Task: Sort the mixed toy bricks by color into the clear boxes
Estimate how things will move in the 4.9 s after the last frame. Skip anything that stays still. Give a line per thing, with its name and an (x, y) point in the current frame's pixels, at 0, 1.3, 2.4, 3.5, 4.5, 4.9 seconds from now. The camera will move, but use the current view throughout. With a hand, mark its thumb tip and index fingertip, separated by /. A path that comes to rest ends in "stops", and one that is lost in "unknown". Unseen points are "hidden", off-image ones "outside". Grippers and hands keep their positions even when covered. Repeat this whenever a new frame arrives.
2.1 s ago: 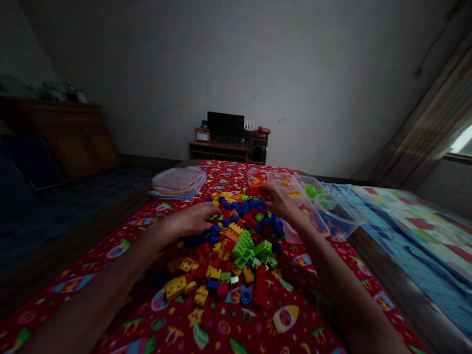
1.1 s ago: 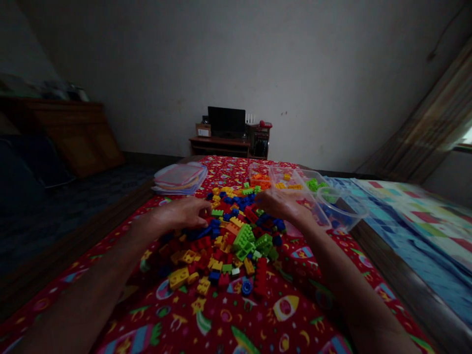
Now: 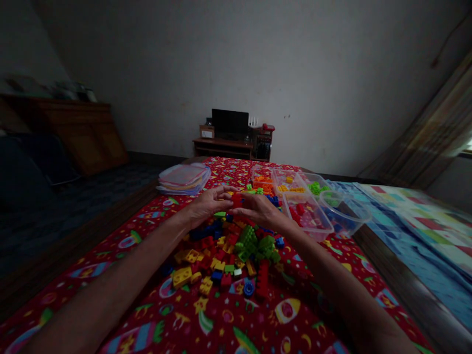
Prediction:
green toy brick: hidden hidden hidden hidden (242, 209) (293, 181)
left hand: (235, 204)/(237, 191) (223, 212)/(228, 212) (225, 203)/(232, 204) (242, 226)/(249, 221) (231, 208)/(239, 205) (231, 207)/(238, 205)
right hand: (234, 210)/(233, 202) (246, 222)/(248, 222) (297, 194)/(297, 192) (263, 204)/(262, 207) (248, 214)/(244, 213) (296, 177)/(293, 179)

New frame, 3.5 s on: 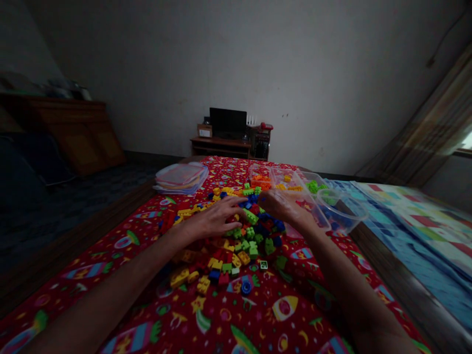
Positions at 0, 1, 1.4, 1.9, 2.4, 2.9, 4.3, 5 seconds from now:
green toy brick: hidden (239, 208) (291, 179) hidden hidden hidden hidden hidden
left hand: (240, 224)/(247, 220) (229, 207)/(237, 204) (228, 206)/(236, 204) (224, 203)/(231, 188) (233, 201)/(222, 171) (223, 203)/(228, 200) (233, 206)/(236, 191) (238, 209)/(241, 206)
right hand: (260, 202)/(260, 205) (245, 213)/(242, 212) (293, 176)/(290, 178) (271, 185)/(267, 188) (235, 206)/(232, 202) (282, 188)/(280, 192) (250, 209)/(248, 210) (319, 181)/(316, 179)

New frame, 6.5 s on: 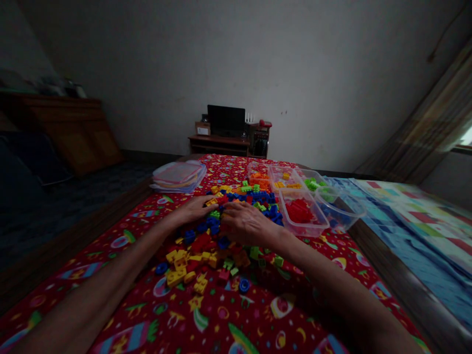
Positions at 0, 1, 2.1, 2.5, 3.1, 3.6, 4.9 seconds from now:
pile of mixed toy bricks: (224, 235) (226, 234) (234, 234) (235, 224) (236, 233) stops
left hand: (222, 205)/(220, 201) (165, 267)/(170, 217) (220, 192)/(226, 180) (175, 216)/(178, 208) (218, 198)/(222, 193) (234, 192)/(234, 190) (228, 200)/(228, 196)
right hand: (224, 233)/(226, 228) (243, 212)/(241, 216) (236, 215)/(235, 217) (187, 296)/(184, 281) (236, 219)/(230, 218) (255, 195)/(250, 186) (271, 187)/(271, 189)

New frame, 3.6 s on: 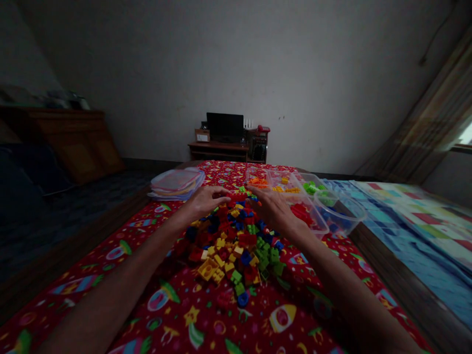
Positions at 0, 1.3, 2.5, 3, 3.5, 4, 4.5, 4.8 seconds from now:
red toy brick: (247, 241) (247, 241) (248, 240) (226, 205) (227, 203) (238, 209) hidden hidden
left hand: (231, 199)/(232, 196) (225, 207)/(226, 202) (248, 249)/(250, 240) (233, 213)/(232, 209) (228, 211)/(231, 202) (236, 217)/(234, 203) (230, 205)/(233, 204) (233, 210)/(236, 208)
right hand: (252, 201)/(247, 191) (268, 192)/(268, 195) (289, 189)/(293, 189) (245, 229)/(245, 224) (250, 219)/(246, 214) (240, 222)/(232, 207) (242, 215)/(249, 216) (264, 197)/(274, 204)

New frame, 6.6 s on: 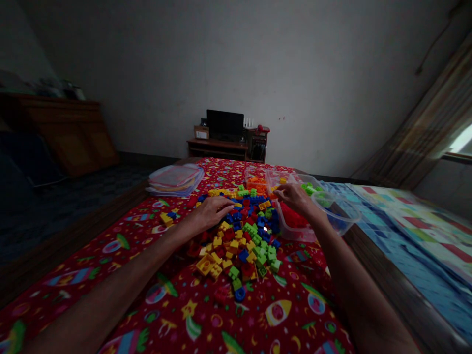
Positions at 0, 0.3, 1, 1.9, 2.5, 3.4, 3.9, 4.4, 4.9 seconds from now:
left hand: (234, 208)/(237, 207) (237, 220)/(242, 214) (233, 215)/(239, 206) (221, 202)/(224, 206) (205, 198)/(213, 196) (203, 200)/(205, 195) (203, 200)/(208, 195) (214, 187)/(222, 185) (235, 200)/(236, 200)
right hand: (274, 191)/(276, 198) (276, 190)/(279, 204) (269, 169)/(270, 177) (261, 203)/(256, 196) (263, 189)/(258, 192) (254, 177)/(251, 182) (258, 178)/(251, 178) (243, 175)/(240, 173) (234, 199)/(233, 196)

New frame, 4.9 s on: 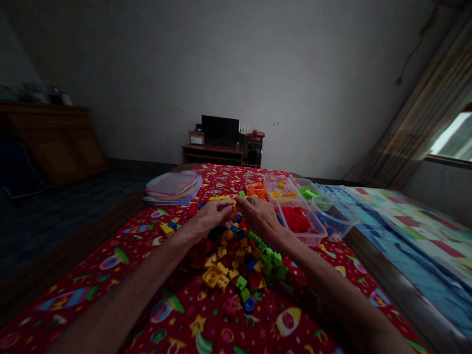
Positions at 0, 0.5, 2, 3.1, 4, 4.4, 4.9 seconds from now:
small red toy brick: hidden hidden hidden (220, 208) (241, 209) hidden hidden
left hand: (239, 208)/(239, 208) (237, 207)/(234, 197) (206, 208)/(209, 203) (218, 213)/(222, 209) (239, 215)/(241, 205) (236, 208)/(237, 199) (212, 206)/(216, 204)
right hand: (238, 207)/(236, 203) (287, 198)/(287, 199) (247, 207)/(244, 209) (253, 224)/(246, 225) (244, 216)/(242, 209) (257, 209)/(254, 205) (280, 195)/(276, 192)

